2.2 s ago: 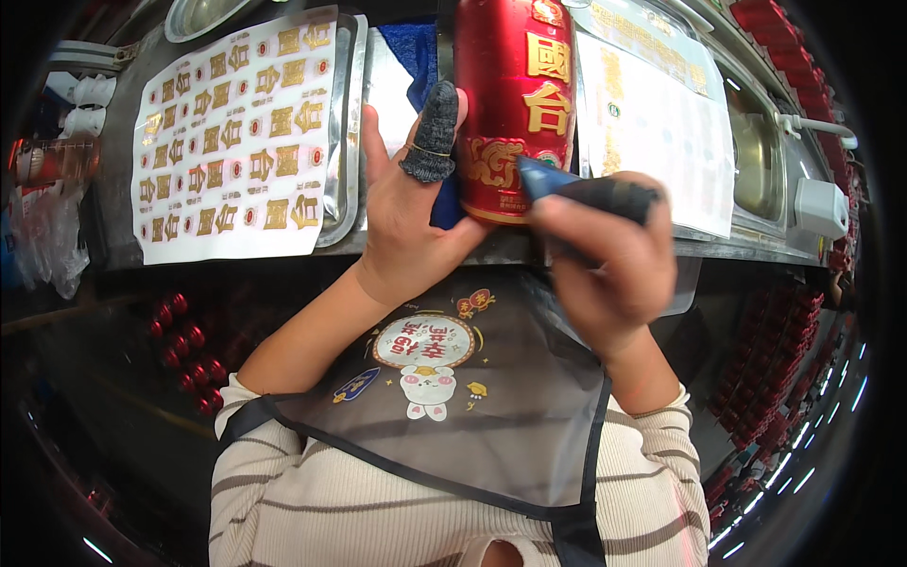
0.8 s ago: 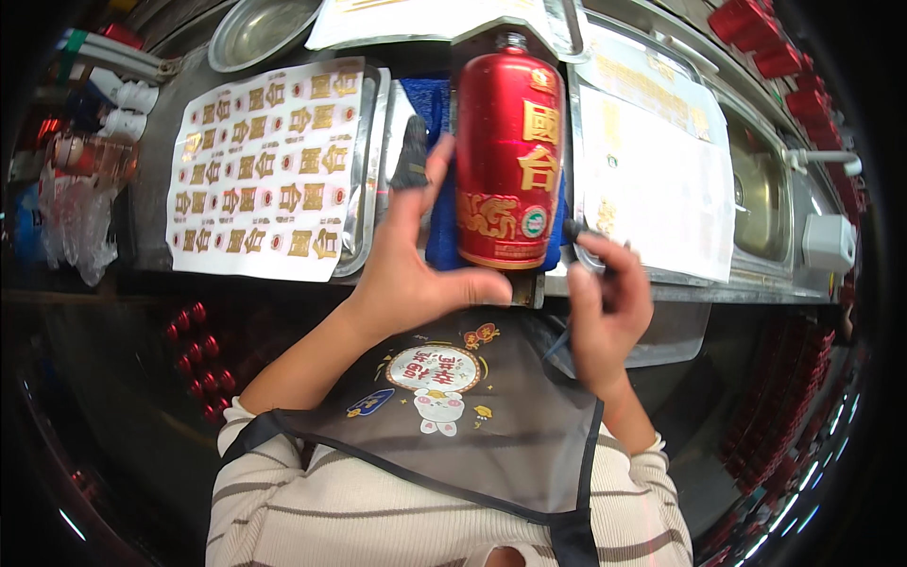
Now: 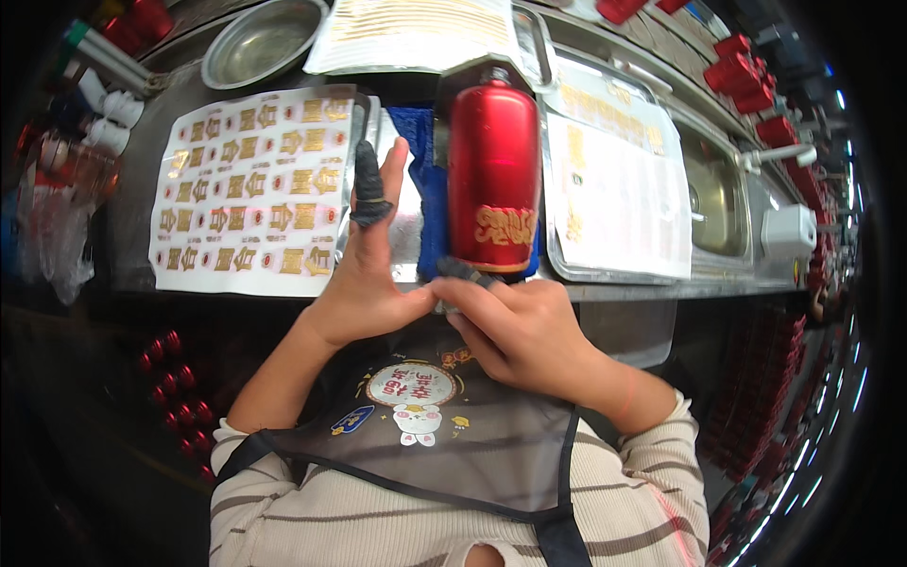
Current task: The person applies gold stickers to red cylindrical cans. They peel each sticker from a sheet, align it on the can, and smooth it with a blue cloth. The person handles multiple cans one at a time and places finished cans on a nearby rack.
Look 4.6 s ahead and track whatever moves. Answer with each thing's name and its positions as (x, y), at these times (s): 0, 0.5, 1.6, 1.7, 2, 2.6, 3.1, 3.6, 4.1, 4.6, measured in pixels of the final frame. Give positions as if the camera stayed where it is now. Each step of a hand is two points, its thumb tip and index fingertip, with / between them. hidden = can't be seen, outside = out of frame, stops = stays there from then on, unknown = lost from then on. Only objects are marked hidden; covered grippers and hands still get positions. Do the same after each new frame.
red can with gold decals: (493, 177) (492, 182) (317, 525) (324, 527) (328, 534) hidden hidden hidden hidden hidden
blue scraper: hidden hidden hidden hidden hidden hidden hidden (562, 136) outside outside
left hand: (442, 273)/(409, 159) (488, 67)/(469, 78) (301, 531)/(309, 538) (311, 539)/(318, 546) (321, 547)/(327, 552) (200, 477)/(200, 477) outside outside outside outside
right hand: (472, 308)/(453, 275) (486, 251)/(539, 173) (327, 308)/(305, 309) (321, 313)/(300, 314) (302, 293)/(284, 286) (282, 284)/(265, 254) (523, 155)/(521, 133) (546, 93)/(545, 77) outside outside

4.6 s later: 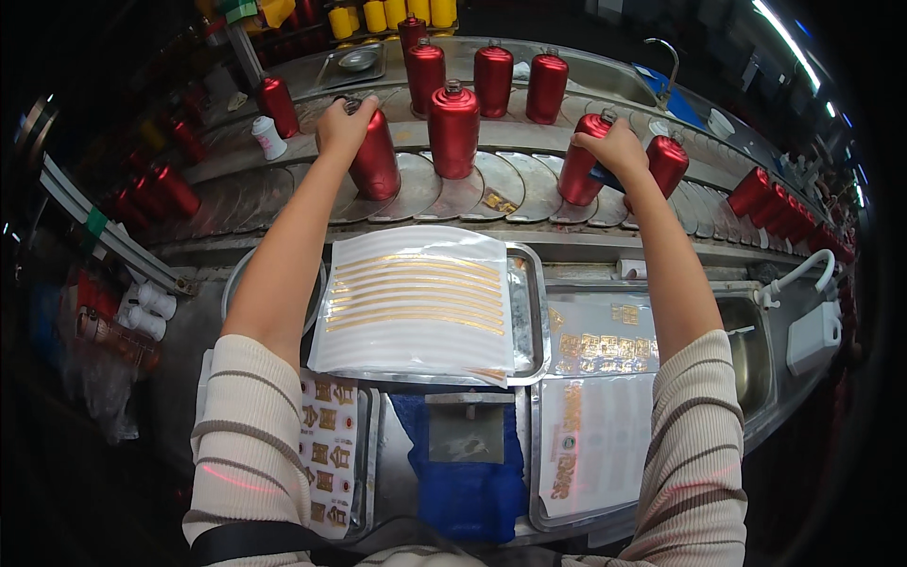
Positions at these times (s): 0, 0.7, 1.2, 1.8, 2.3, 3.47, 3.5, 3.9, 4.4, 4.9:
blue scraper: (604, 174) (673, 191) (648, 249) (597, 346) (644, 383) (635, 408) (636, 406) (637, 410) (544, 376) (609, 362)
plain red can: (584, 160) (647, 179) (691, 187) (691, 187) (691, 187) hidden hidden hidden hidden hidden
plain red can: (453, 132) (453, 132) (453, 132) (409, 156) (604, 159) stops
plain red can: (373, 153) (557, 170) (583, 165) (643, 169) stops
plain red can: hidden hidden hidden (197, 190) (197, 190) (393, 161) (397, 160) (451, 147) stops
plain red can: hidden hidden hidden hidden hidden (266, 166) (266, 166) (321, 158) (365, 157) (282, 189)
left hand: (376, 99)/(350, 107) (586, 148)/(557, 104) (632, 139)/(588, 93) (445, 124)/(400, 100) (288, 108)/(258, 120) (383, 120)/(361, 106) (389, 120)/(366, 106) (329, 96)/(287, 104) (363, 105)/(343, 109) (228, 145)/(237, 134)
right hand: (577, 139)/(616, 128) (666, 145)/(703, 136) (645, 203)/(647, 152) (578, 291)/(576, 235) (626, 331)/(626, 283) (618, 358)/(618, 320) (617, 359)/(618, 321) (620, 356)/(622, 319) (526, 313)/(527, 267) (586, 297)/(592, 254)

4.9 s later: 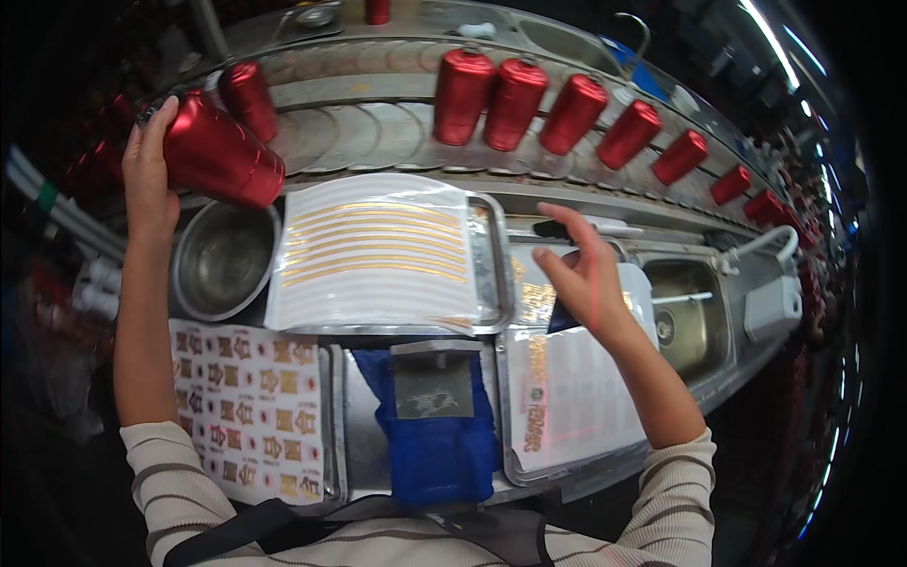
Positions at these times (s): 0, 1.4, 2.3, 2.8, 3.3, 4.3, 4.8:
blue scraper: (563, 312) (428, 102) (560, 143) (570, 433) hidden hidden hidden
plain red can: (220, 153) (113, 340) stops
plain red can: (249, 101) (395, 90) (532, 108) (456, 495) (444, 460) (442, 449) (442, 449)
left hand: (163, 114)/(172, 100) (335, 51)/(297, 56) (433, 110)/(398, 95) (535, 442)/(458, 324) (479, 429)/(418, 380) (325, 436)/(298, 409) (254, 279)/(239, 271)
right hand: (537, 247)/(542, 204) (389, 65)/(442, 44) (528, 91)/(565, 83) (495, 385)/(470, 335) (480, 507)/(495, 435) (513, 479)/(534, 411) (544, 439)/(562, 385)

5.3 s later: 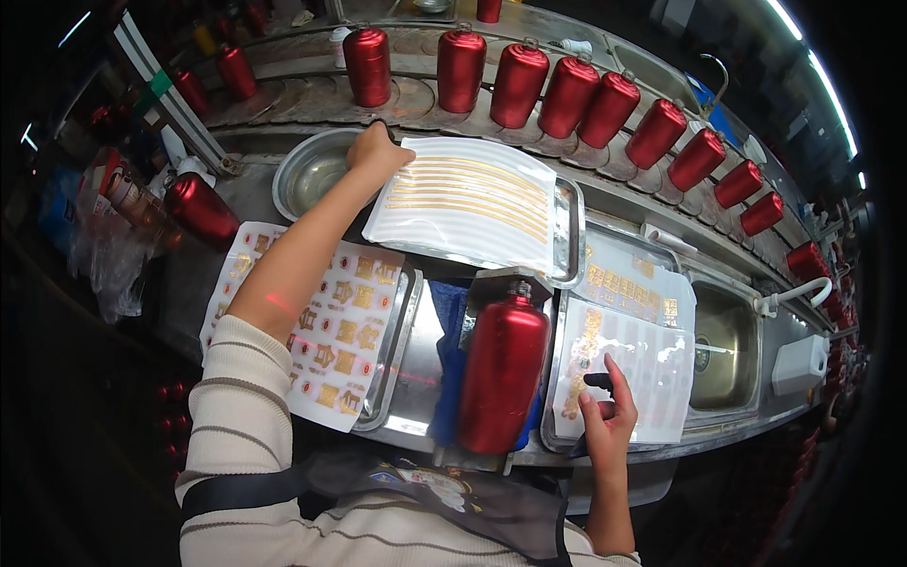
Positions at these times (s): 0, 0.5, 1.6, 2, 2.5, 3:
blue scraper: hidden hidden hidden (664, 414) (527, 513) (521, 497)
thin gold sticker strip: (468, 166) (445, 158) (567, 161) (599, 287) (485, 451) (492, 421)
left hand: (409, 157)/(383, 139) (378, 138)/(359, 128) (578, 133)/(581, 91) (612, 287)/(622, 226) (465, 458)/(465, 437) (465, 430)/(460, 404)
right hand: (584, 397)/(608, 356) (585, 395)/(606, 355) (579, 191)/(587, 122) (645, 325)/(623, 332) (509, 466)/(515, 463) (511, 445)/(518, 449)

